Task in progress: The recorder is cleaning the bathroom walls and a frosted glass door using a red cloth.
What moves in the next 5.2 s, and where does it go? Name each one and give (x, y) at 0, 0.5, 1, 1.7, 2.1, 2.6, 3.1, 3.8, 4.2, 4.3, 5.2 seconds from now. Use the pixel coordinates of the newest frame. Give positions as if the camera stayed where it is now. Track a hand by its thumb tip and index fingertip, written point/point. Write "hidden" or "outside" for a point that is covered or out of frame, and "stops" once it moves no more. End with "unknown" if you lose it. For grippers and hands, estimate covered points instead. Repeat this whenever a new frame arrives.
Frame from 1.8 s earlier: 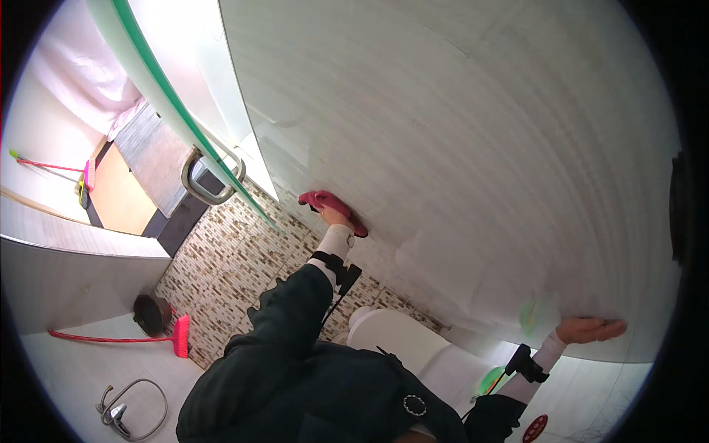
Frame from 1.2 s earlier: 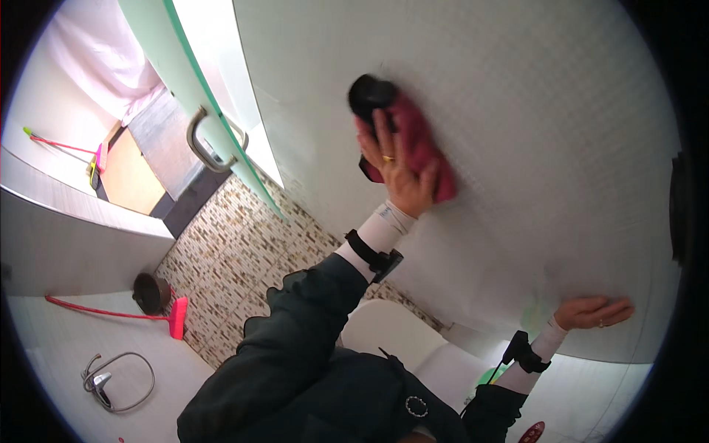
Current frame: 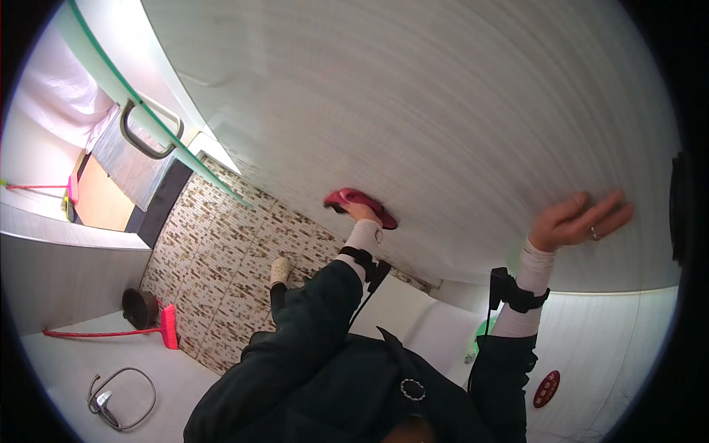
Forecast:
red and black cloth: (361, 202) (462, 170) (399, 153) (416, 205) (473, 252) (505, 239) (467, 254) (540, 274) (488, 196) (545, 217) (437, 223)
left hand: (350, 187)/(342, 188) (481, 196)/(460, 161) (398, 179)/(411, 167) (404, 184)/(430, 181) (399, 152)/(425, 140) (400, 147)/(426, 134) (393, 141)/(421, 129) (384, 148)/(414, 135) (398, 157)/(425, 149) (399, 157)/(427, 150) (407, 221)/(428, 189)
right hand: (586, 194)/(620, 189) (581, 197)/(612, 188) (556, 211)/(585, 201) (420, 214)/(410, 205) (472, 251)/(467, 251) (498, 230)/(514, 257) (468, 249)/(464, 261) (537, 268)/(541, 281) (460, 197)/(491, 186) (525, 215)/(559, 215) (452, 236)/(444, 226)

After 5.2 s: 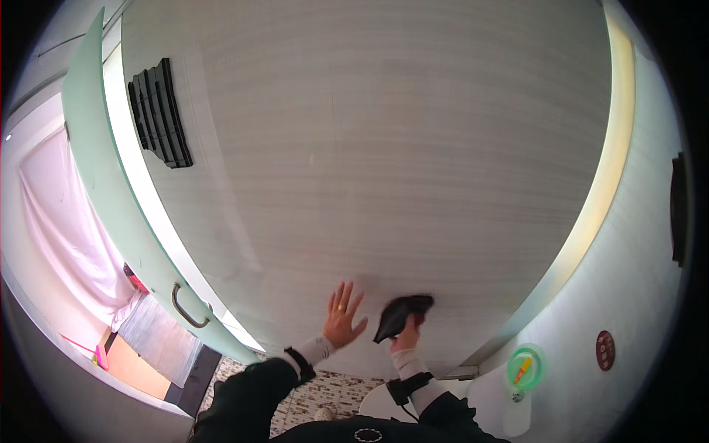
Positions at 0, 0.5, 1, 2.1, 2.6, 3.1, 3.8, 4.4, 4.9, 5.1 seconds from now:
red and black cloth: (401, 313) (319, 367) (237, 374) (187, 286) (192, 315) (247, 334) (234, 312) (163, 256) (185, 252) (162, 217)
frosted glass door: (116, 210) (116, 210) (116, 210) (134, 237) (136, 243) (142, 251) (144, 248) (140, 230) (142, 226) (133, 237)
left hand: (365, 319)/(362, 293) (318, 379)/(310, 363) (239, 379)/(232, 370) (200, 291)/(178, 281) (202, 319)/(195, 307) (229, 326)/(232, 323) (221, 308)/(223, 304) (168, 260)/(161, 252) (190, 272)/(187, 255) (183, 246)/(167, 221)
right hand: (414, 314)/(411, 313) (324, 371)/(327, 364) (241, 375)/(246, 367) (183, 257)/(185, 253) (190, 256)/(195, 249) (192, 245)/(198, 238) (193, 246)/(201, 238) (205, 255)/(202, 251) (211, 258)/(200, 256) (217, 256)/(204, 253)

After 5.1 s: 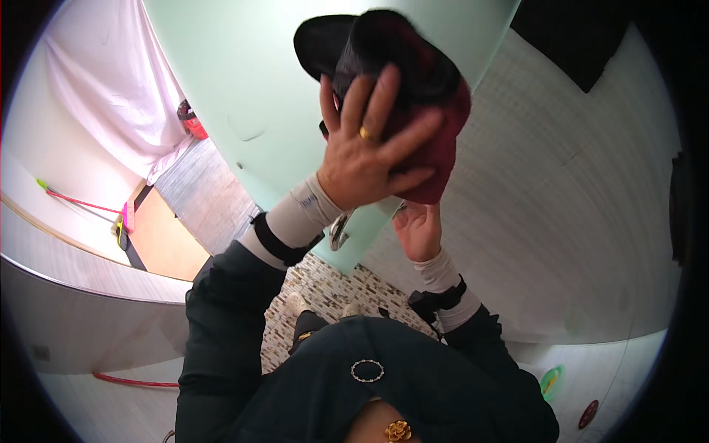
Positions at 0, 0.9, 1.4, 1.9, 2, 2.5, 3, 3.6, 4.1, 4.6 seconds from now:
red and black cloth: (397, 97) (276, 43) (352, 65) (354, 86) (406, 102) (194, 57) (438, 91) (254, 31) (182, 35) (223, 18)
frosted glass door: (288, 116) (341, 93) (338, 75) (339, 67) (328, 67) (330, 72) (335, 58) (339, 61) (358, 62) (364, 67)
left hand: (423, 175)/(438, 126) (330, 55)/(270, 22) (391, 115)/(365, 63) (398, 125)/(370, 78) (443, 156)/(443, 113) (209, 46)/(188, 35) (470, 160)/(490, 130) (283, 50)/(255, 16) (195, 25)/(172, 21) (253, 46)/(233, 14)
right hand: (443, 193)/(407, 170) (423, 191)/(386, 172) (424, 186)/(396, 163) (420, 190)/(391, 167) (426, 191)/(397, 164) (422, 192)/(388, 171) (422, 190)/(408, 162) (434, 199)/(411, 181) (456, 214)/(444, 191) (461, 216)/(453, 195)

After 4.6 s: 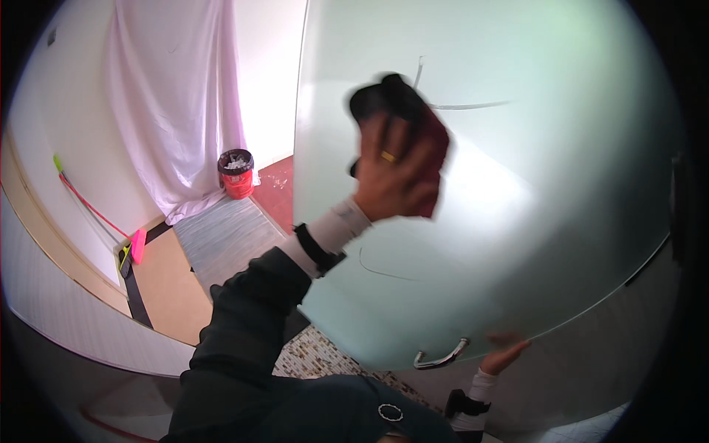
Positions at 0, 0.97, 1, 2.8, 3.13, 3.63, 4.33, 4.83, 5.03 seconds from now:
red and black cloth: (404, 135) (590, 268) (589, 269) (532, 173) (605, 237) (547, 197) (307, 71) (309, 234) (321, 176)
frosted glass door: (465, 205) (450, 206) (450, 207) (467, 217) (461, 204) (467, 207) (461, 210) (463, 206) (466, 213)
left hand: (428, 184)/(426, 142) (574, 319)/(602, 301) (573, 317)/(600, 302) (547, 242)/(560, 196) (578, 307)/(609, 292) (530, 253)/(559, 241) (320, 70)/(299, 51) (304, 221)/(295, 217) (330, 170)/(315, 154)
right hand: (525, 344)/(518, 327) (476, 337)/(491, 329) (476, 336)/(491, 328) (499, 343)/(490, 330) (489, 338)/(494, 327) (506, 338)/(494, 328) (516, 344)/(505, 331) (525, 341)/(512, 324) (527, 342)/(513, 327)

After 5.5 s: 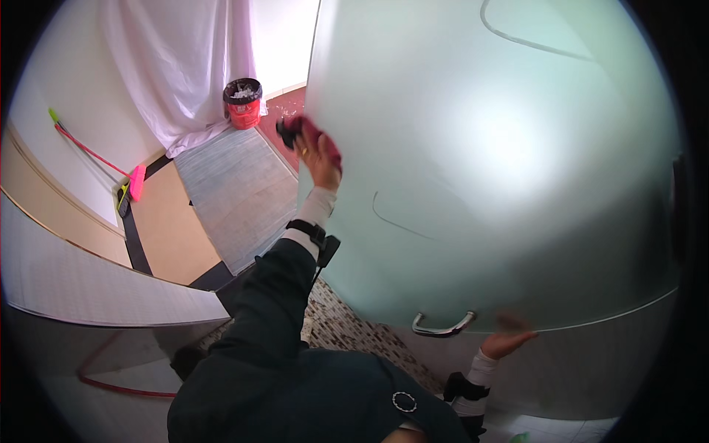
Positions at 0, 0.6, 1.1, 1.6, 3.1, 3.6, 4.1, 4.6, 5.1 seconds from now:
red and black cloth: (311, 141) (443, 206) (341, 97) (482, 291) (429, 284) (453, 266) (415, 293) (429, 242) (428, 281)
frosted glass door: (482, 177) (481, 170) (487, 183) (485, 190) (481, 229) (483, 243) (473, 248) (478, 231) (479, 217)
left hand: (323, 140)/(303, 128) (453, 248)/(459, 225) (359, 84)/(322, 68) (478, 321)/(488, 310) (431, 307)/(441, 304) (463, 303)/(466, 293) (419, 314)/(427, 309) (455, 278)/(451, 255) (423, 301)/(425, 297)
right hand: (535, 335)/(529, 314) (528, 331)/(525, 311) (518, 333)/(523, 314) (519, 330)/(523, 308) (533, 322)/(519, 298) (538, 327)/(521, 301) (543, 327)/(527, 303) (505, 341)/(499, 325) (453, 328)/(450, 320)

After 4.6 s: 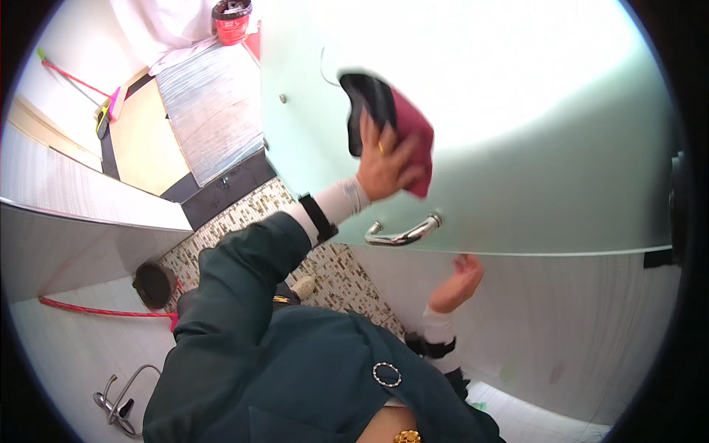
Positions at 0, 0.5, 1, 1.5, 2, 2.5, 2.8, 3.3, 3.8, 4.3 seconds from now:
red and black cloth: (389, 124) (390, 184) (307, 27) (326, 51) (277, 80) (269, 49) (291, 101) (281, 70) (399, 196) (300, 60)
frosted glass door: (449, 122) (450, 105) (452, 97) (436, 80) (428, 84) (421, 89) (414, 91) (421, 98) (416, 110) (419, 128)
left hand: (418, 175)/(414, 143) (382, 208)/(385, 202) (337, 31)/(301, 10) (367, 67)/(326, 39) (276, 73)/(265, 67) (270, 41)/(264, 37) (307, 108)/(292, 94) (290, 64)/(275, 56) (407, 230)/(408, 213) (317, 58)/(298, 39)
right hand: (474, 271)/(469, 253) (412, 240)/(411, 230) (416, 220)/(408, 232) (422, 226)/(413, 236) (428, 228)/(416, 241) (429, 230)/(416, 242) (428, 227)/(414, 238) (427, 231)/(414, 241) (423, 227)/(412, 239) (415, 221)/(402, 231)

